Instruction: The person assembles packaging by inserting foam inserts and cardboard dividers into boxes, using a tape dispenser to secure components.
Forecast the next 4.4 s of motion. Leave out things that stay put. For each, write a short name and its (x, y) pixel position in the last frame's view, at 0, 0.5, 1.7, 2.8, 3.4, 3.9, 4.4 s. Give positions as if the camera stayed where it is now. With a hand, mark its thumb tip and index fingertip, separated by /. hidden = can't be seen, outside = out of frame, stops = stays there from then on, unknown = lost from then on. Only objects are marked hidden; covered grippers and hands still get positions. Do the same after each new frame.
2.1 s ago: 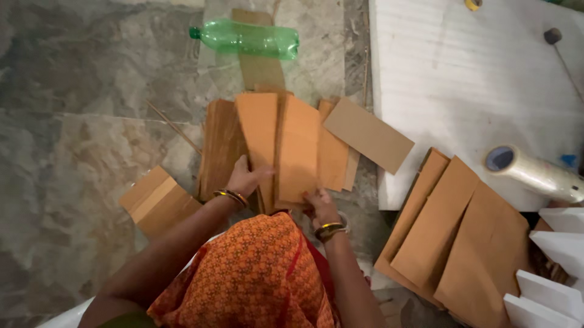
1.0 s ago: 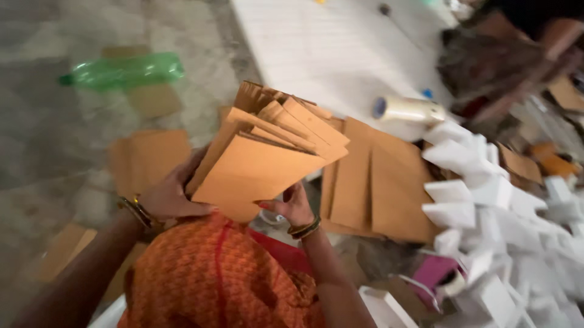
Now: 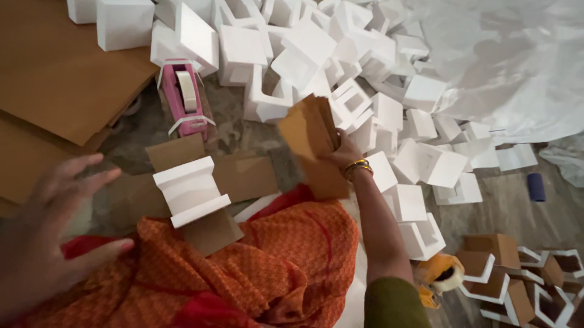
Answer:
white U-shaped foam insert: (191, 191) (191, 191) (191, 191) (201, 197) (189, 194) (199, 198) (203, 195)
short brown cardboard strip: hidden hidden (284, 136) (197, 203) (191, 197) (205, 197) (207, 195)
creased brown cardboard wrapper strip: (201, 214) (201, 214) (201, 214) (201, 214) (201, 214) (204, 227) (210, 225)
left hand: (128, 239)/(108, 172) (122, 241)/(119, 194) (146, 200)/(139, 174) (176, 197)/(163, 180) (183, 170)/(148, 155) (178, 168)/(174, 172) (178, 168)/(182, 169)
right hand: (316, 156)/(329, 133) (321, 169)/(341, 135) (278, 176)/(295, 139) (196, 226)/(197, 214) (191, 230)/(191, 220) (221, 179)/(221, 174) (222, 174)/(232, 159)

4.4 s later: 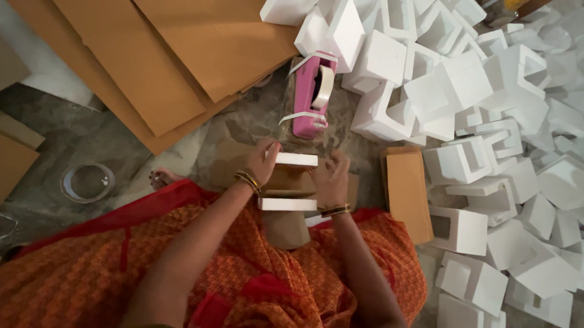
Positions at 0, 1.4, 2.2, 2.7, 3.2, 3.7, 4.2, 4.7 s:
white U-shaped foam insert: (287, 181) (286, 179) (285, 175) (289, 183) (298, 183) stops
creased brown cardboard wrapper strip: (287, 214) (276, 211) (277, 207) (282, 215) (290, 217) (293, 213) (295, 216) (288, 214)
left hand: (276, 145)/(278, 146) (298, 160)/(303, 150) (299, 151)/(296, 149) (297, 160)/(298, 157) (307, 143)/(300, 130) (306, 153)/(304, 148) (295, 166)/(286, 132) (306, 140)/(291, 137)
right hand: (311, 170)/(326, 159) (321, 119)/(320, 118) (325, 153)/(320, 152) (312, 167)/(305, 160) (316, 174)/(319, 160) stops

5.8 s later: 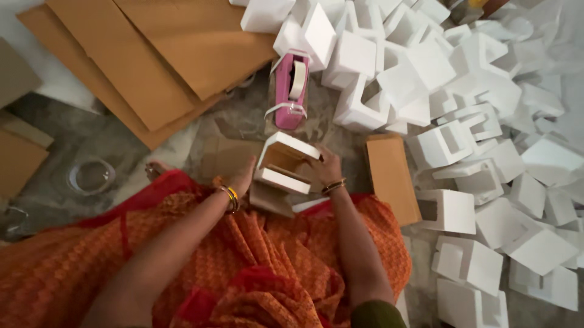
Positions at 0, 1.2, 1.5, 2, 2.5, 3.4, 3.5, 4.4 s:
white U-shaped foam insert: (287, 164) (279, 176) (277, 167) (275, 158) (277, 159) (281, 169) (282, 166) (296, 175)
short brown cardboard strip: (285, 160) (281, 176) (280, 167) (280, 159) (280, 161) (283, 170) (284, 168) (293, 175)
creased brown cardboard wrapper strip: (274, 194) (279, 204) (276, 194) (273, 182) (274, 184) (277, 195) (277, 194) (289, 204)
left hand: (255, 154)/(253, 156) (273, 156)/(280, 143) (286, 147)/(278, 136) (277, 141)/(282, 133) (284, 137)/(285, 137) (285, 147)/(287, 145) (288, 155)/(287, 145) (283, 160)/(285, 151)
right hand: (305, 157)/(310, 145) (299, 158)/(291, 156) (289, 160)/(289, 153) (319, 119)/(317, 115) (309, 153)/(308, 151) (301, 132)/(296, 130) (296, 148)/(289, 140) (304, 168)/(309, 144)

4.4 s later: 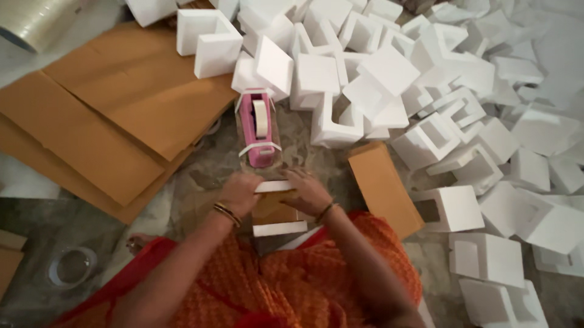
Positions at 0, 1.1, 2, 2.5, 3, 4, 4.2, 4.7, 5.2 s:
white U-shaped foam insert: (278, 208) (279, 212) (280, 221) (275, 190) (260, 186) (266, 190) (269, 189) (270, 185) (266, 202)
short brown cardboard strip: (276, 209) (278, 215) (278, 222) (276, 192) (263, 194) (270, 188) (273, 188) (274, 185) (271, 210)
creased brown cardboard wrapper strip: (278, 239) (283, 243) (286, 251) (254, 216) hidden hidden hidden hidden hidden
left hand: (263, 194)/(263, 185) (264, 210)/(243, 188) (258, 189)/(253, 190) (256, 189)/(248, 172) (255, 176)/(249, 164) (264, 183)/(252, 172) (265, 183)/(252, 173) (265, 181)/(257, 173) (266, 193)/(256, 178)
right hand: (284, 199)/(283, 174) (278, 197)/(275, 179) (275, 205)/(274, 191) (302, 201)/(307, 189) (295, 158)/(295, 151) (267, 195)/(267, 192) (260, 191)/(260, 187) (250, 184)/(252, 179) (272, 169)/(275, 168)

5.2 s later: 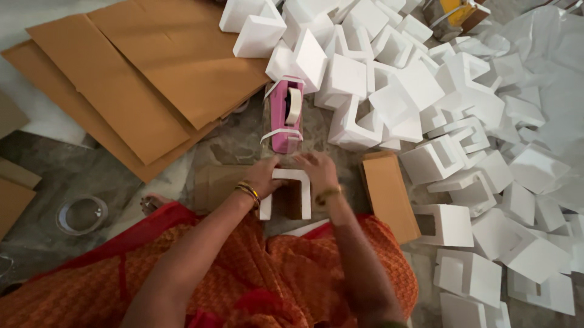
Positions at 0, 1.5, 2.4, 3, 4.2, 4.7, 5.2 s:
white U-shaped foam insert: (286, 190) outside hidden hidden hidden hidden hidden
white U-shaped foam insert: (443, 224) (443, 224) (478, 212) (263, 184) (300, 181) (281, 181) (274, 182)
long brown cardboard strip: (224, 186) (224, 186) (224, 186) (224, 186) (255, 178) (245, 182) (260, 186)
left hand: (287, 181)/(280, 165) (235, 160)/(230, 156) (197, 175)/(193, 166) (250, 192)/(246, 167) (220, 166)/(209, 157) (218, 163)/(218, 175) (242, 167)/(238, 187)
right hand: (297, 159)/(299, 160) (538, 306)/(538, 296) (465, 222)/(501, 213) (298, 217)/(302, 205) (310, 198)/(314, 192) (295, 201)/(296, 196) (284, 202)/(287, 195)

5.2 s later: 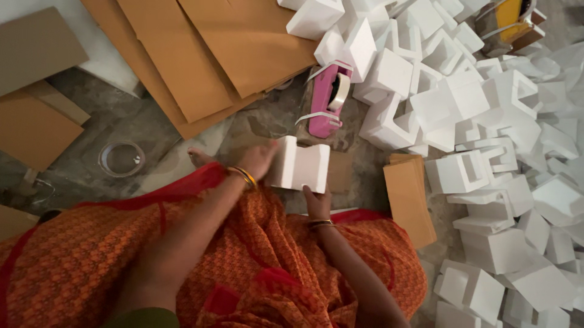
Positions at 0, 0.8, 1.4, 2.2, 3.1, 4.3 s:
white U-shaped foam insert: (301, 166) (299, 169) (306, 166) (317, 172) (309, 168) (310, 170)
short brown cardboard strip: hidden hidden hidden (399, 163) (319, 178) (313, 169)
left hand: (274, 145)/(264, 163) (292, 159)/(273, 152) (300, 197)/(303, 150) (301, 201)/(318, 151) (302, 199)/(301, 166) (303, 200)/(300, 160)
right hand: (305, 187)/(309, 181) (333, 174)/(321, 174) (352, 188)/(346, 179) (374, 189)/(421, 168) (309, 186)/(315, 174) (295, 189)/(310, 191)

